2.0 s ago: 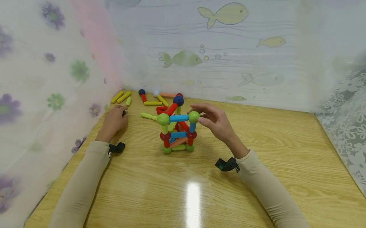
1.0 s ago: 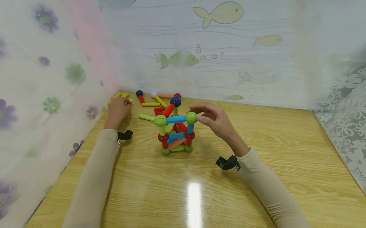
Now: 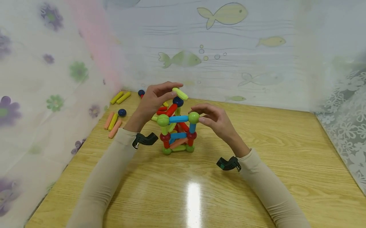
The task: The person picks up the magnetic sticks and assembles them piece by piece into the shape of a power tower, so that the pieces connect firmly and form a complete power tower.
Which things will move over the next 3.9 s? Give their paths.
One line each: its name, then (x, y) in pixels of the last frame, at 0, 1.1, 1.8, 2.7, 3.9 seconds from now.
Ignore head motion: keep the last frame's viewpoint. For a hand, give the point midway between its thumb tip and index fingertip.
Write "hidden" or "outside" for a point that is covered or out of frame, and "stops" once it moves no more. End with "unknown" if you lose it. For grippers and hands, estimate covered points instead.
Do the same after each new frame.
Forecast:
short light green stick: (180, 94) (187, 107) (187, 107) (185, 109) (189, 108)
left hand: (177, 90) (183, 103) (183, 103) (178, 97) (172, 132)
right hand: (194, 114) (193, 113) (188, 112) (186, 114) (188, 125)

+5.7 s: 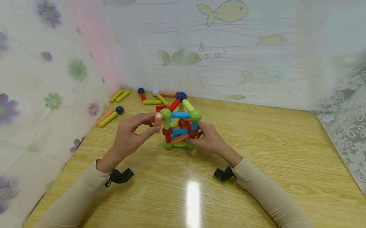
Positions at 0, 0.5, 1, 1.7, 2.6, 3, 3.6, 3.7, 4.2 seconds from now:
short light green stick: (188, 106) (188, 106) (187, 106) (187, 106) (188, 111) (181, 112) stops
long peach stick: (158, 122) (175, 129) (179, 126) (180, 124) (174, 125) hidden hidden hidden hidden
long yellow stick: (108, 120) (108, 120) (108, 120) (108, 120) (108, 120) (108, 120) (113, 116) (113, 115) (117, 118)
left hand: (157, 123) (173, 131) (179, 128) (181, 125) (161, 125) (156, 122) (112, 112) (114, 113) (120, 116)
right hand: (184, 131) (184, 132) (184, 134) (184, 134) (181, 137) (177, 144) stops

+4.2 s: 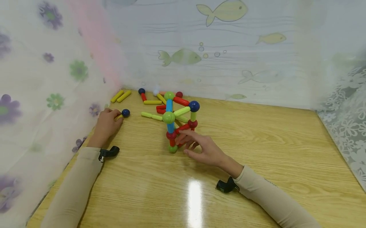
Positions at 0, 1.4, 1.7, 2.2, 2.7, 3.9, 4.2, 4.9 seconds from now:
long peach stick: hidden hidden (116, 122) (114, 118) (134, 105) (175, 129) (179, 130) (183, 123)
long yellow stick: (118, 118) (116, 119) (121, 123) stops
dark blue ball: (126, 113) (153, 106) stops
left hand: (121, 116) (118, 116) (115, 114) (116, 116) (134, 99) (172, 135) (171, 134) (169, 135)
right hand: (179, 142) (178, 145) (178, 145) (178, 145) (184, 140) (181, 127) (182, 126) (185, 119)

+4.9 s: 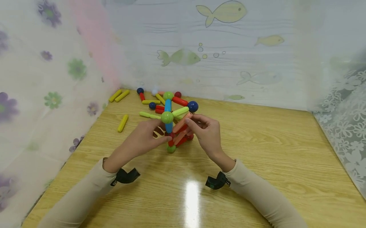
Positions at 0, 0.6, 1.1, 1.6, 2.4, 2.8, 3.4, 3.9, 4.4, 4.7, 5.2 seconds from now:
short light green stick: (180, 111) (180, 111) (180, 111) (181, 112) (177, 110) (174, 109) (175, 105) stops
long peach stick: (182, 123) (182, 123) (183, 122) (182, 122) (177, 120) (173, 119) hidden hidden hidden hidden hidden
left hand: (168, 135) (169, 135) (169, 135) (169, 135) (163, 125) (164, 122) (164, 126) (144, 106) (147, 104) (144, 106) (146, 107)
right hand: (184, 119) (186, 119) (186, 120) (187, 119) (191, 113) (186, 120) (178, 129) (202, 122) (201, 128) stops

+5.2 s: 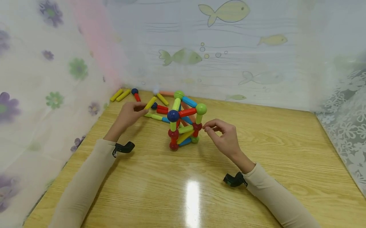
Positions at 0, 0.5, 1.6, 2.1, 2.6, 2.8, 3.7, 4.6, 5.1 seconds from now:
magnetic stick and ball tower: (184, 123) (184, 123) (184, 121) (183, 122) (183, 121) (183, 122) (181, 121) (189, 124) (199, 129)
short light green stick: (177, 104) (177, 104) (179, 101) (178, 101) (178, 101) (178, 101) (177, 101) (184, 104) (194, 110)
long yellow stick: (150, 103) (159, 98) (184, 123) (184, 122) (184, 120) (184, 120) (181, 121) (188, 124) (199, 130)
left hand: (147, 107) (156, 106) (179, 127) (178, 125) (179, 123) (179, 124) (171, 126) (176, 131) (184, 136)
right hand: (204, 128) (196, 125) (191, 128) (190, 130) (190, 130) (190, 130) (195, 114) (198, 122) (208, 127)

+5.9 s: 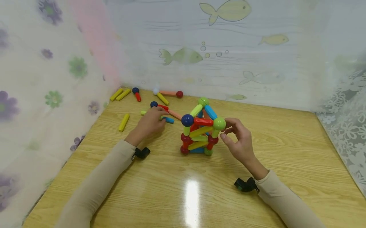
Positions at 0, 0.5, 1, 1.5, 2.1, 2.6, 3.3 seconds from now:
short blue stick: (169, 120) (166, 122) (165, 115) (175, 104) (187, 108) stops
left hand: (166, 118) (165, 123) (165, 114) (174, 104) (186, 108) (187, 109) unknown

